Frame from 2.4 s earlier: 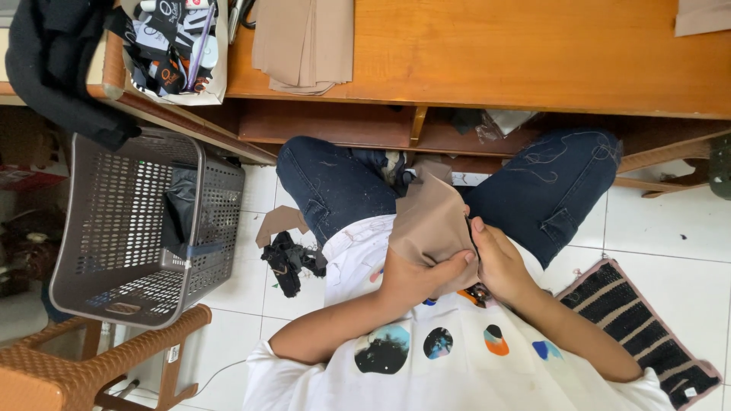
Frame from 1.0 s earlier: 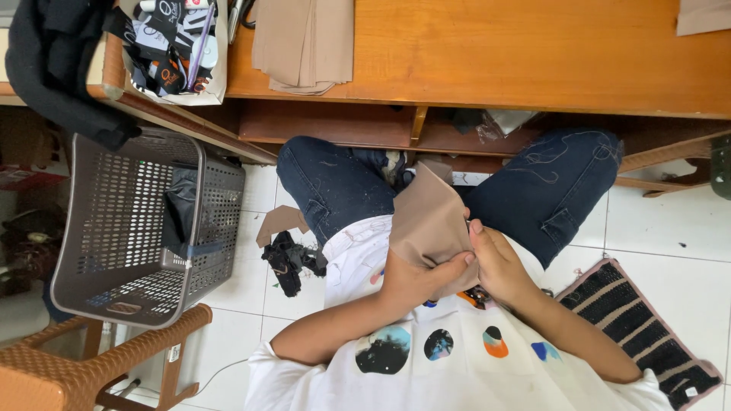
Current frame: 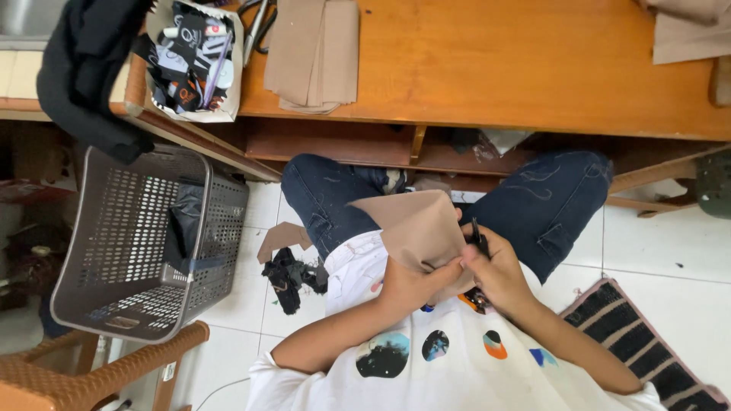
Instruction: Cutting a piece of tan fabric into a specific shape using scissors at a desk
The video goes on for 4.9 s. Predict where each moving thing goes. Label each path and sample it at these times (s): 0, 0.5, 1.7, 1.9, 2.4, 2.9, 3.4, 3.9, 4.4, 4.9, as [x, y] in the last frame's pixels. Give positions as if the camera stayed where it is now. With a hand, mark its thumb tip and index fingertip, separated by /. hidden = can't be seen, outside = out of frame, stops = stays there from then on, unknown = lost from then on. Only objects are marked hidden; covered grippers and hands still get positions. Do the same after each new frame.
tan fabric piece: [419, 231] [390, 225] [402, 221] [405, 228] [388, 216] [386, 220] stops
small black scissors: [479, 240] [485, 260] [472, 261] [475, 260] [469, 265] [466, 269] [462, 267] stops
left hand: [467, 256]/[455, 222] [376, 218]/[385, 159] [384, 217]/[411, 207] [385, 210]/[428, 202] [443, 261]/[436, 221] [445, 258]/[434, 221] [437, 255]/[430, 222] [435, 254]/[428, 224] stops
right hand: [460, 241]/[451, 237] [453, 265]/[458, 267] [478, 257]/[463, 252] [481, 257]/[467, 259] [473, 254]/[460, 283] [469, 253]/[461, 286] [465, 253]/[464, 286] [460, 250]/[467, 285] stops

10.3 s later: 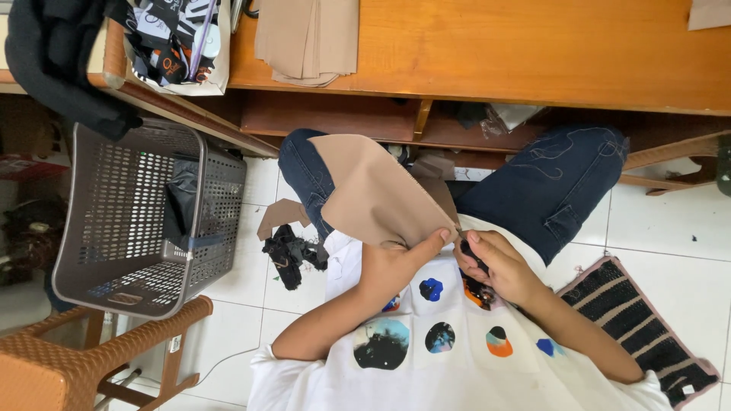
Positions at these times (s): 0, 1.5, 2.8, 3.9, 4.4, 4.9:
tan fabric piece: [382, 195] [386, 196] [396, 201] stops
left hand: [462, 229]/[421, 219] [461, 233]/[430, 224] [466, 224]/[429, 220] [463, 231]/[431, 219] [447, 225]/[422, 202] [451, 235]/[427, 208]

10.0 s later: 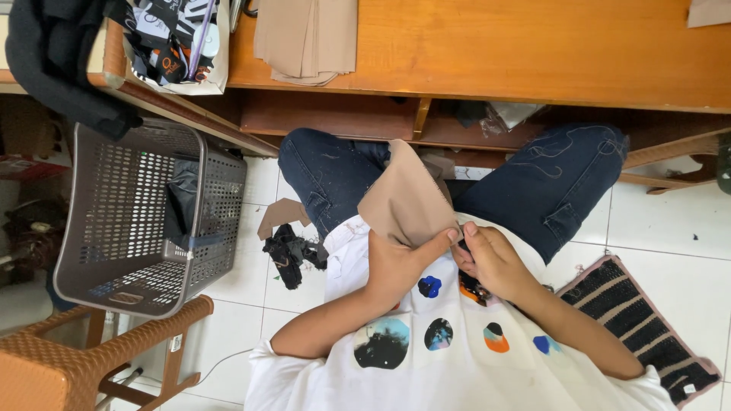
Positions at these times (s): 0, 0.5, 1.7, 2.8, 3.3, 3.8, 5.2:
tan fabric piece: [405, 202] [406, 201] [399, 193] [389, 190] [403, 197] [404, 200] [410, 199]

